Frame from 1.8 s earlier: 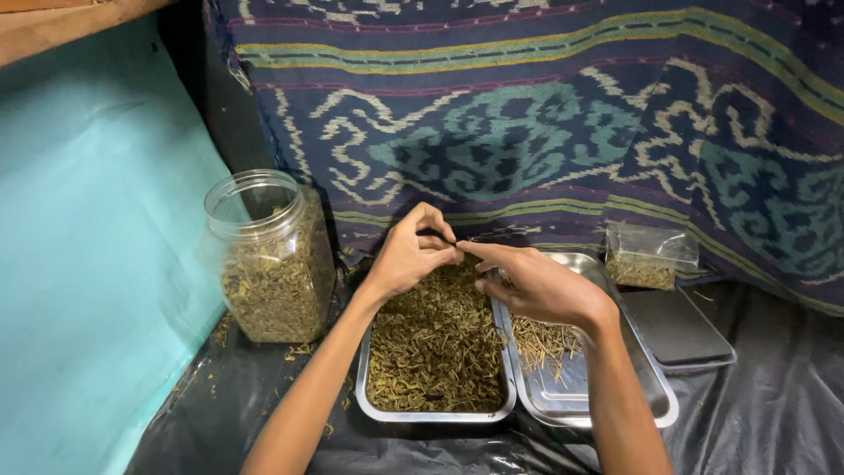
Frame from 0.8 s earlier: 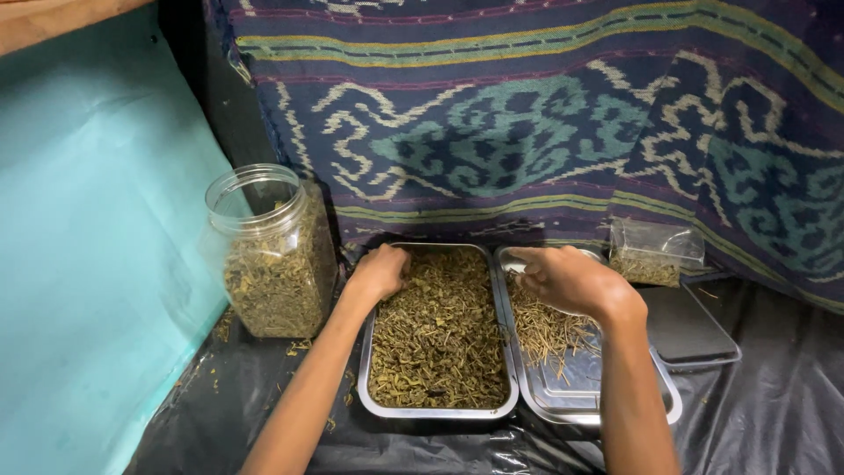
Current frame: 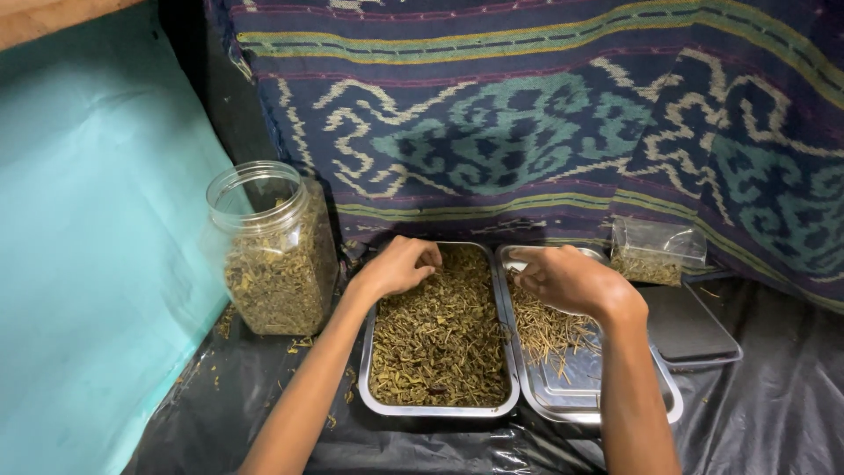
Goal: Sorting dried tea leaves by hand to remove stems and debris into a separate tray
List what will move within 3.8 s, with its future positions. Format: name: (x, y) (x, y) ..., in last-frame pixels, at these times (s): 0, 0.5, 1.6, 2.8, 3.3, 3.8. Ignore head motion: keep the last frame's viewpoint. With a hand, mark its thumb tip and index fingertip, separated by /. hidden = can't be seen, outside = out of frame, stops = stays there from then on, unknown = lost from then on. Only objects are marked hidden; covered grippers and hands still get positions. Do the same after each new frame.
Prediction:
left hand: (435, 269)/(440, 262) (436, 343)/(446, 293) (437, 335)/(456, 312) (458, 314)/(464, 308) (453, 314)/(457, 311) (459, 279)/(460, 273)
right hand: (525, 288)/(506, 265) (523, 288)/(504, 265) (522, 289)/(505, 264) (512, 288)/(502, 265) (509, 288)/(500, 268) (498, 291)/(484, 277)

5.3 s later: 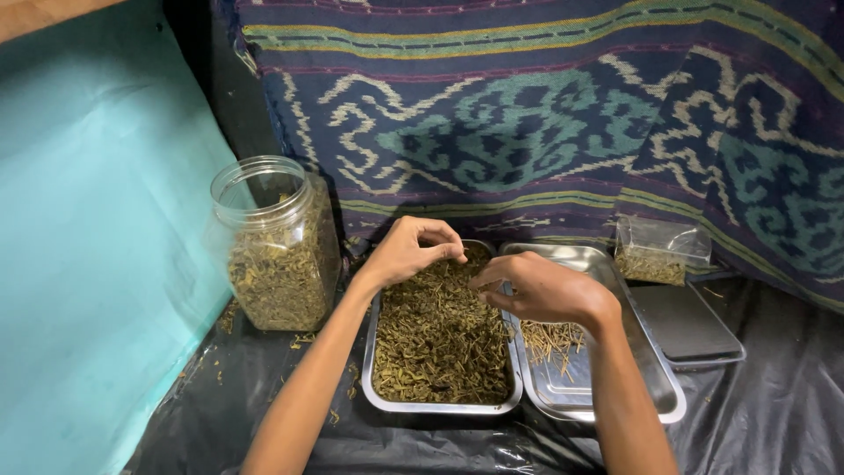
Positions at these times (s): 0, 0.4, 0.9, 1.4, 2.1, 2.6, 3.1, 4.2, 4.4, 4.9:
small dried tea stem: hidden hidden hidden hidden (450, 280) (477, 273) hidden hidden hidden hidden
left hand: (468, 253)/(465, 251) (469, 258)/(467, 263) (469, 272)/(472, 280) (432, 293)/(439, 287) (450, 281)/(445, 279) (468, 274)/(463, 271) (440, 293)/(427, 285) (459, 280)/(458, 275) (463, 283)/(460, 275) (455, 269)/(460, 267)
right hand: (481, 298)/(469, 288) (478, 286)/(463, 273) (490, 288)/(479, 289) (548, 282)/(531, 276) (515, 292)/(499, 279) (493, 288)/(483, 293) (530, 284)/(528, 285) (475, 292)/(462, 287) (470, 297)/(460, 297) (544, 284)/(545, 281)

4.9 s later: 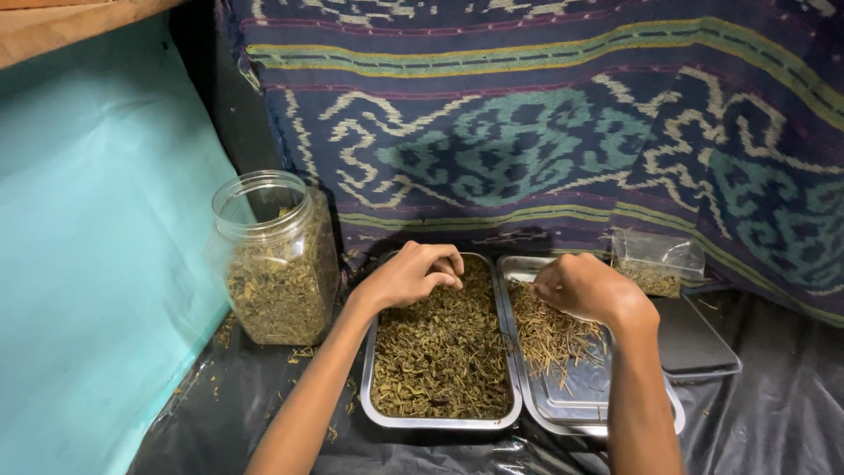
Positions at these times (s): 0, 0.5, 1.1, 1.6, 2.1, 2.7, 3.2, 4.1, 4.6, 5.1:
left hand: (454, 282)/(459, 280) (468, 289)/(470, 265) (422, 287)/(422, 285) (422, 297)/(418, 289) (445, 294)/(442, 293) (454, 296)/(448, 295) (445, 285)/(446, 276) (457, 279)/(452, 279) (464, 276)/(459, 281) (466, 282)/(462, 285)
right hand: (542, 297)/(543, 294) (480, 308)/(463, 301) (540, 292)/(530, 294) (535, 301)/(530, 294) (504, 300)/(487, 297) (491, 300)/(483, 300) (531, 293)/(524, 290) (496, 297)/(476, 289) (487, 295)/(472, 297) (500, 296)/(485, 297)

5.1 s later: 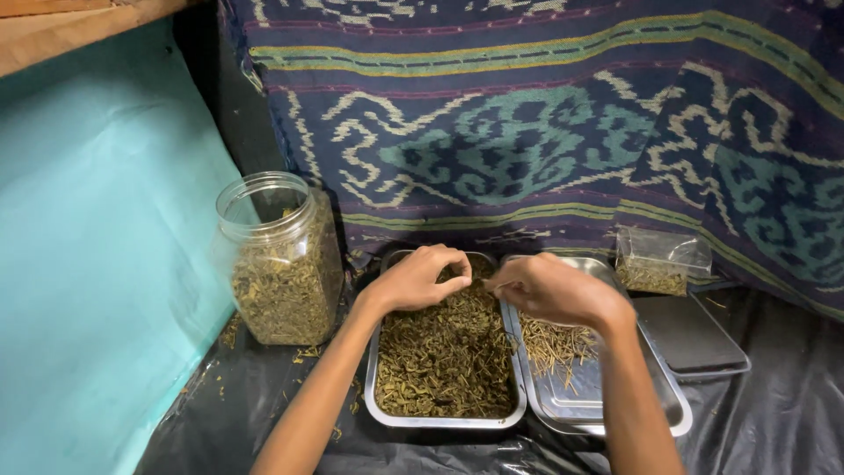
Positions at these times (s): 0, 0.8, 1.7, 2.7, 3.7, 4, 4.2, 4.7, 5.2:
small dried tea stem: hidden (452, 331) (484, 298) hidden hidden hidden hidden hidden hidden
left hand: (468, 281)/(464, 284) (446, 333)/(451, 327) (481, 299)/(482, 292) (465, 300)/(466, 301) (474, 303)/(481, 302) (454, 292)/(453, 291) (439, 288)/(437, 286) (437, 288)/(435, 282) (440, 290)/(440, 289)
right hand: (502, 295)/(487, 296) (541, 297)/(531, 296) (495, 312)/(485, 311) (518, 300)/(510, 297) (486, 305)/(475, 305) (512, 295)/(504, 297) (553, 292)/(549, 297) (535, 297)/(529, 287) (531, 302)/(518, 288)

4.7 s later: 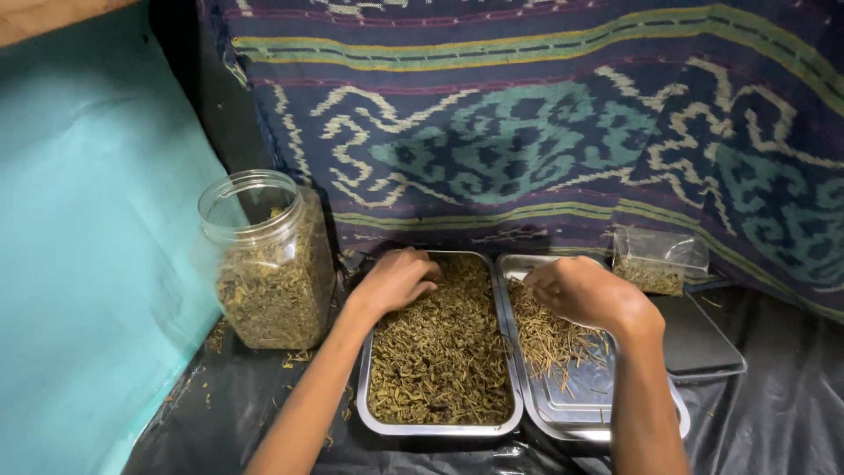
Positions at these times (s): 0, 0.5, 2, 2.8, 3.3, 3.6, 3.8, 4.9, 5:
left hand: (433, 289)/(430, 282) (436, 291)/(436, 290) (439, 296)/(450, 289) (421, 295)/(421, 286) (422, 282)/(420, 279) (417, 274)/(419, 276) (450, 286)/(453, 280) (444, 291)/(445, 281) (441, 291)/(443, 284)
right hand: (535, 300)/(528, 290) (530, 306)/(517, 290) (505, 302)/(491, 291) (495, 299)/(479, 283) (498, 302)/(483, 289) (495, 302)/(480, 288) stops

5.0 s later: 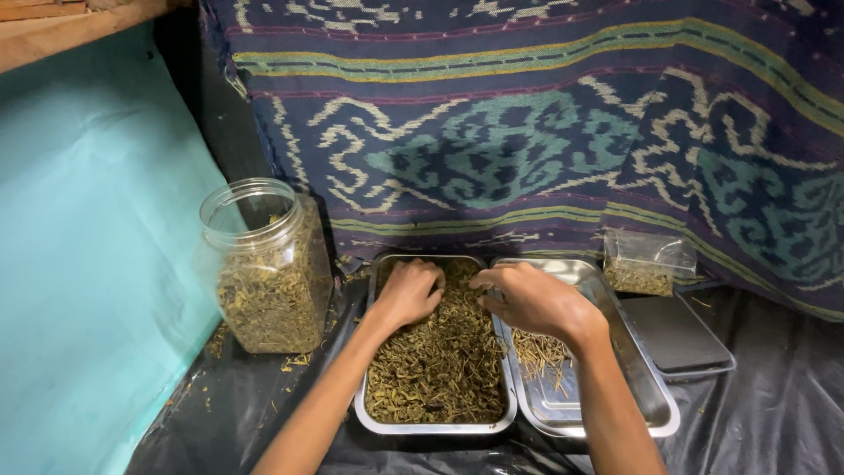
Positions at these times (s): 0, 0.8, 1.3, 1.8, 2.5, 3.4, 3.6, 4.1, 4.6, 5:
left hand: (437, 295)/(439, 288) (463, 289)/(465, 288) (444, 281)/(445, 279) (424, 282)/(431, 284) (435, 356)/(440, 350) (450, 304)/(464, 293) (450, 338)/(458, 334) (447, 390)/(450, 380) (433, 343)/(436, 343) (458, 396)/(459, 386)
right hand: (481, 305)/(470, 288) (481, 306)/(467, 302) (477, 307)/(461, 302) (532, 296)/(528, 289) (519, 298)/(514, 294) (486, 310)/(474, 308) (542, 298)/(531, 294) (516, 297)/(506, 286) (512, 298)/(502, 285) (509, 299)/(499, 283)

